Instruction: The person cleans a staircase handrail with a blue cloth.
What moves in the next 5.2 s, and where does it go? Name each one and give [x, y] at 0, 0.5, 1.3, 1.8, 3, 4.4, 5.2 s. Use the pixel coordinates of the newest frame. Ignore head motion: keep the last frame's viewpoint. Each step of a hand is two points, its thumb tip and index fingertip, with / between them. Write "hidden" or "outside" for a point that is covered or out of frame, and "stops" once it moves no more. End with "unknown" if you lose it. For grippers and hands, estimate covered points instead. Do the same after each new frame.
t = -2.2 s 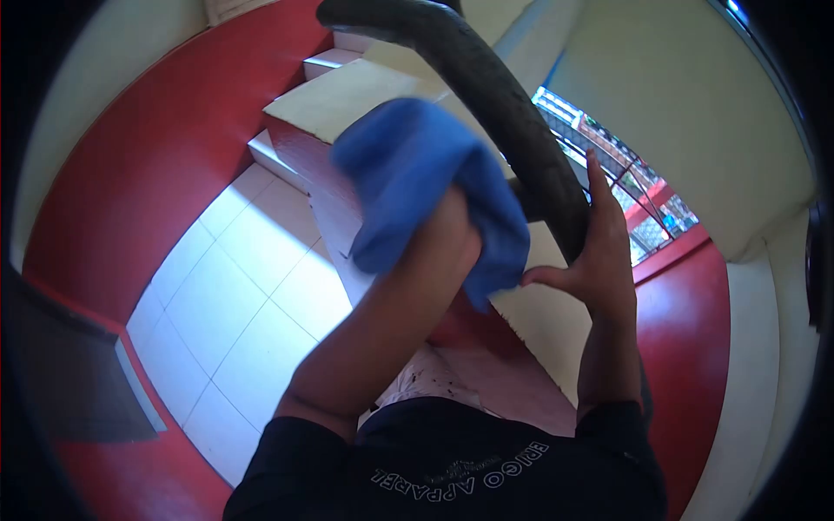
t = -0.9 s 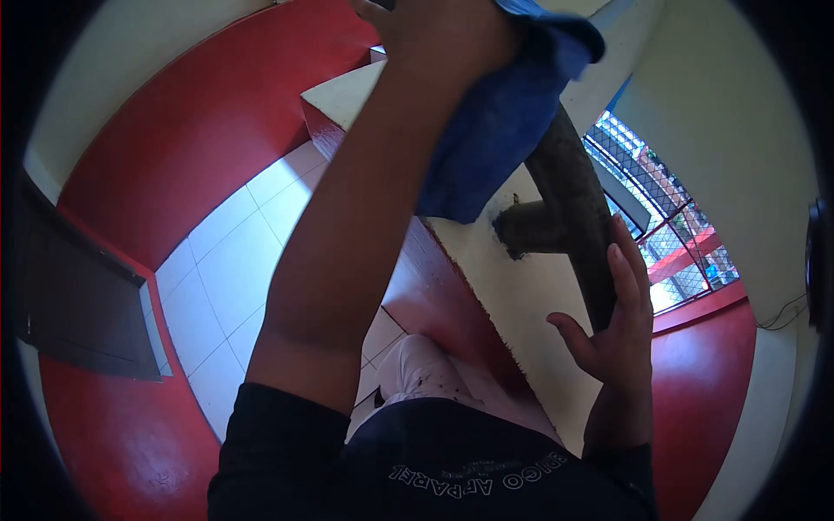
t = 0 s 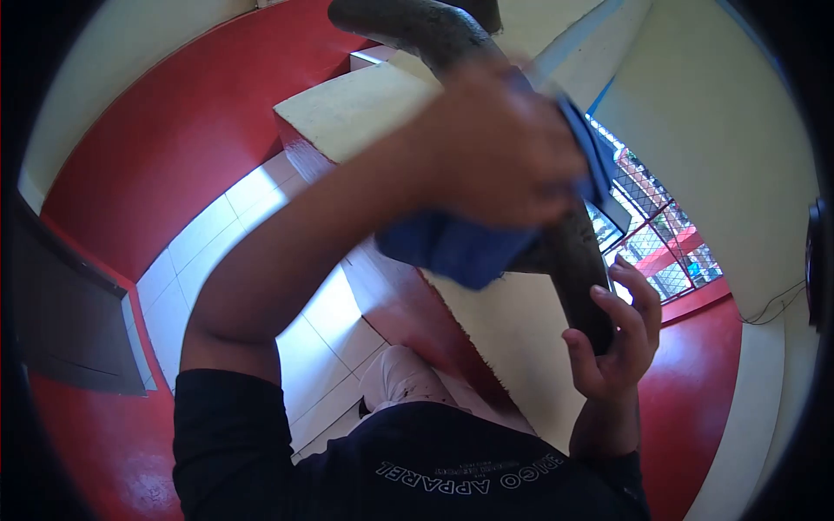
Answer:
blue cloth: [489, 215] [571, 171] [645, 319] [690, 389] [587, 280] [574, 204] [465, 51]
left hand: [551, 170]/[543, 155] [586, 155]/[565, 180] [664, 282]/[712, 146] unknown
right hand: [558, 332]/[593, 289] [548, 329]/[601, 270] [661, 369]/[721, 317] [685, 373]/[656, 261] [612, 308]/[654, 256] [554, 345]/[656, 247] [555, 340]/[655, 245]

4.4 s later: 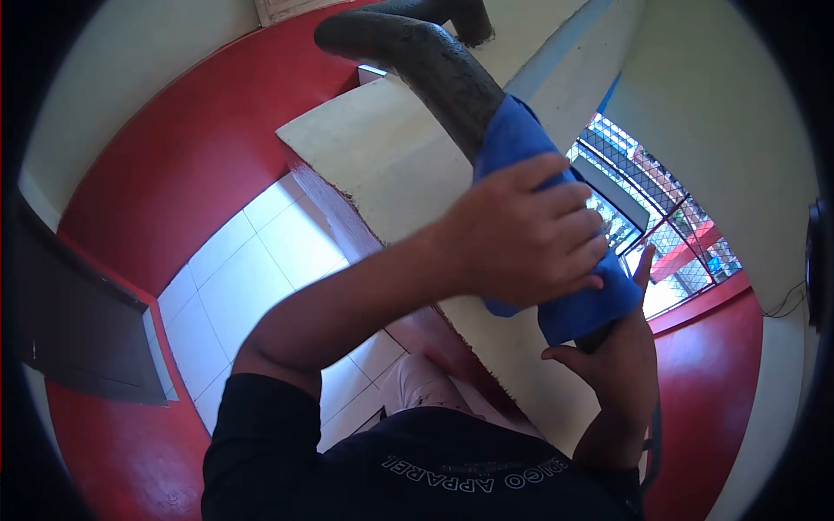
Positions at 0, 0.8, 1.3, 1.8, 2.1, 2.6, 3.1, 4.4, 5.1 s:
blue cloth: [554, 221] [442, 80] [422, 77] [417, 97] [421, 71] [424, 45] [318, 37] [395, 25] [391, 32]
left hand: [593, 267]/[591, 237] outside outside [451, 51]/[437, 54] [453, 44]/[443, 44] [398, 46]/[393, 39] [265, 63]/[314, 46] [339, 56]/[397, 42] [363, 22]/[390, 9]
right hand: [547, 355]/[649, 255] [549, 350]/[648, 253] [548, 352]/[641, 259] [673, 289]/[673, 258] [669, 284]/[657, 277] [693, 304]/[691, 300] [267, 88]/[361, 44] [338, 70]/[411, 34] [357, 89]/[387, 50]

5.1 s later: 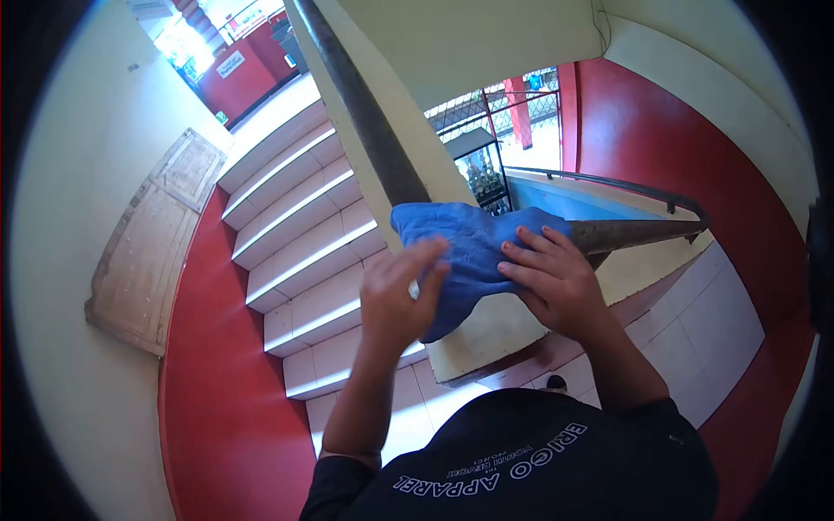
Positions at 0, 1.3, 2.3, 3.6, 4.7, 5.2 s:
blue cloth: [472, 254] [423, 261] [434, 269] [416, 129] [349, 139] [361, 127]
left hand: [447, 266]/[439, 242] [349, 245]/[310, 217] [435, 305]/[400, 264] [263, 382]/[263, 374] [259, 171]/[241, 152] [267, 148]/[277, 120]
right hand: [510, 297]/[505, 264] [483, 189]/[481, 123] [442, 262]/[458, 247] [383, 74]/[412, 49] [352, 150]/[340, 105] [360, 150]/[359, 114]

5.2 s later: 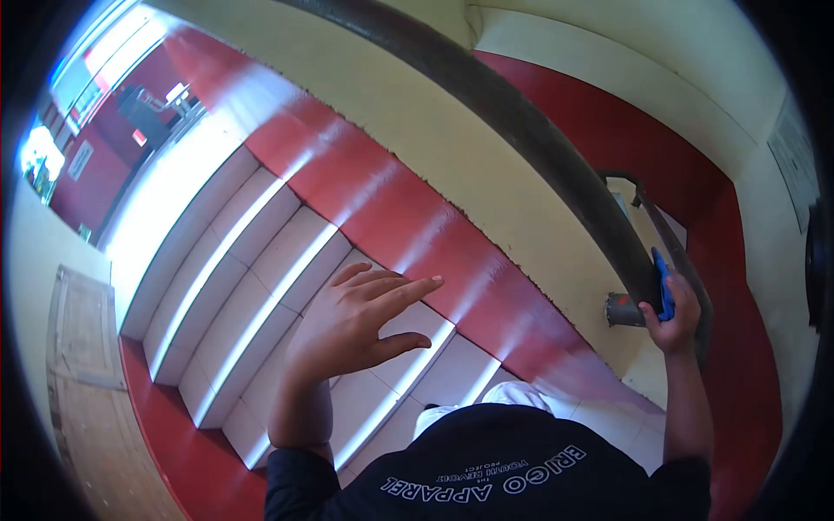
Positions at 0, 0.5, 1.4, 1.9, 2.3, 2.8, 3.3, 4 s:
blue cloth: [663, 284] [619, 217] [533, 113] [536, 141] [449, 194] [479, 227] [478, 196] [471, 189]
left hand: [427, 349]/[439, 282] [400, 296]/[411, 234] [461, 132]/[459, 113] [465, 166]/[472, 155] [435, 201]/[452, 189] [454, 206]/[462, 207] [470, 186]/[480, 189] [457, 164]/[472, 164]
right hand: [645, 303]/[668, 272] [616, 243]/[623, 216] [517, 152]/[501, 137] [478, 206]/[472, 202] [456, 246]/[452, 244] [475, 257]/[474, 251] [486, 228]/[487, 226] [488, 199]/[493, 204]

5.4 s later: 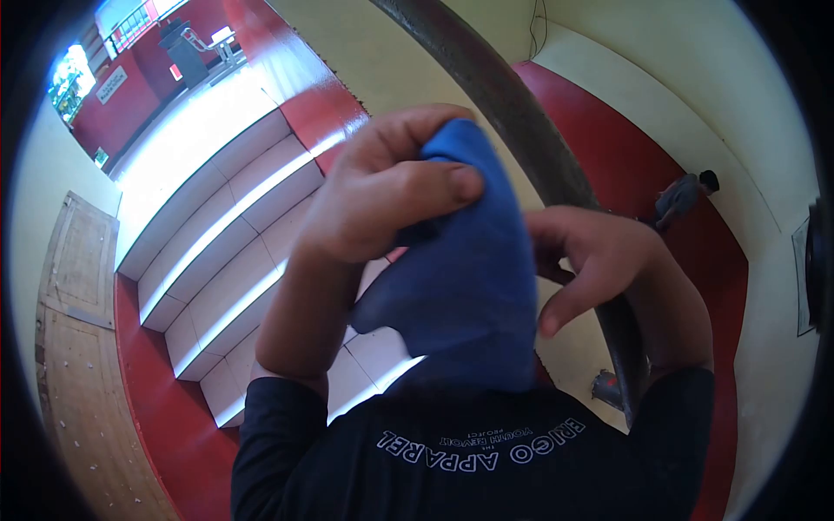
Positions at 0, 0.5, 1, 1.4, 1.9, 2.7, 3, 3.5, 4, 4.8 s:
blue cloth: [463, 267] [518, 130] [479, 102] [462, 93] [470, 101] [437, 25] [443, 25] [417, 35] [426, 34] [459, 26]
left hand: [459, 178]/[476, 168] [387, 22]/[351, 2] [365, 212]/[350, 182] [300, 320]/[298, 313] [380, 142]/[362, 109] outside outside/[395, 3] [348, 26]/[295, 30] [355, 50]/[333, 35] outside/[449, 24]
right hand: [542, 315]/[486, 242] [614, 63]/[620, 19] [476, 124]/[495, 39] [442, 80]/[461, 6] [468, 24]/[442, 42] outside outside/[411, 3] [485, 5]/[418, 25] [493, 7]/[422, 16] [481, 1]/[433, 28]

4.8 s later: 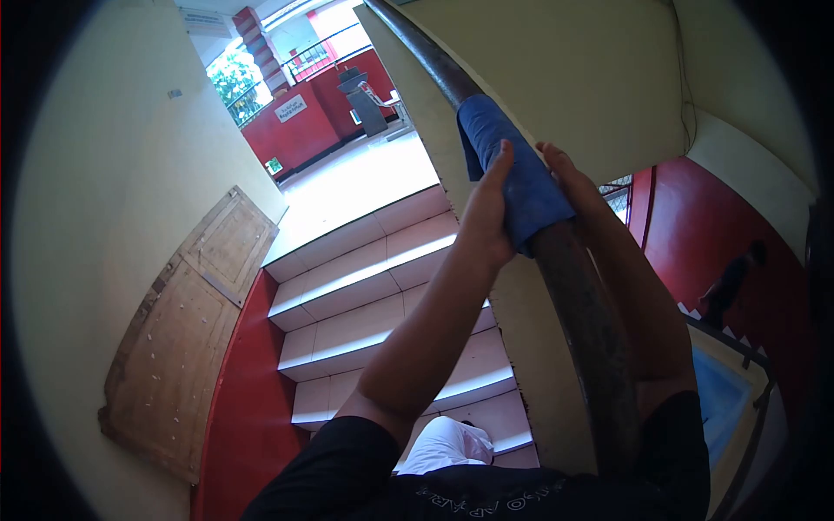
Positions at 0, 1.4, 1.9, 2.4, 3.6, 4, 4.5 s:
left hand: [495, 143]/[532, 160] [476, 113]/[509, 121] [477, 109]/[509, 116] [475, 112]/[510, 120] [498, 120]/[513, 132] [512, 134]/[510, 139] [500, 119]/[510, 132]
right hand: [551, 138]/[524, 160] [530, 183]/[535, 170] [529, 184]/[522, 194] [536, 172]/[506, 198] [529, 185]/[517, 200] [524, 188]/[515, 197] [521, 186]/[519, 180]

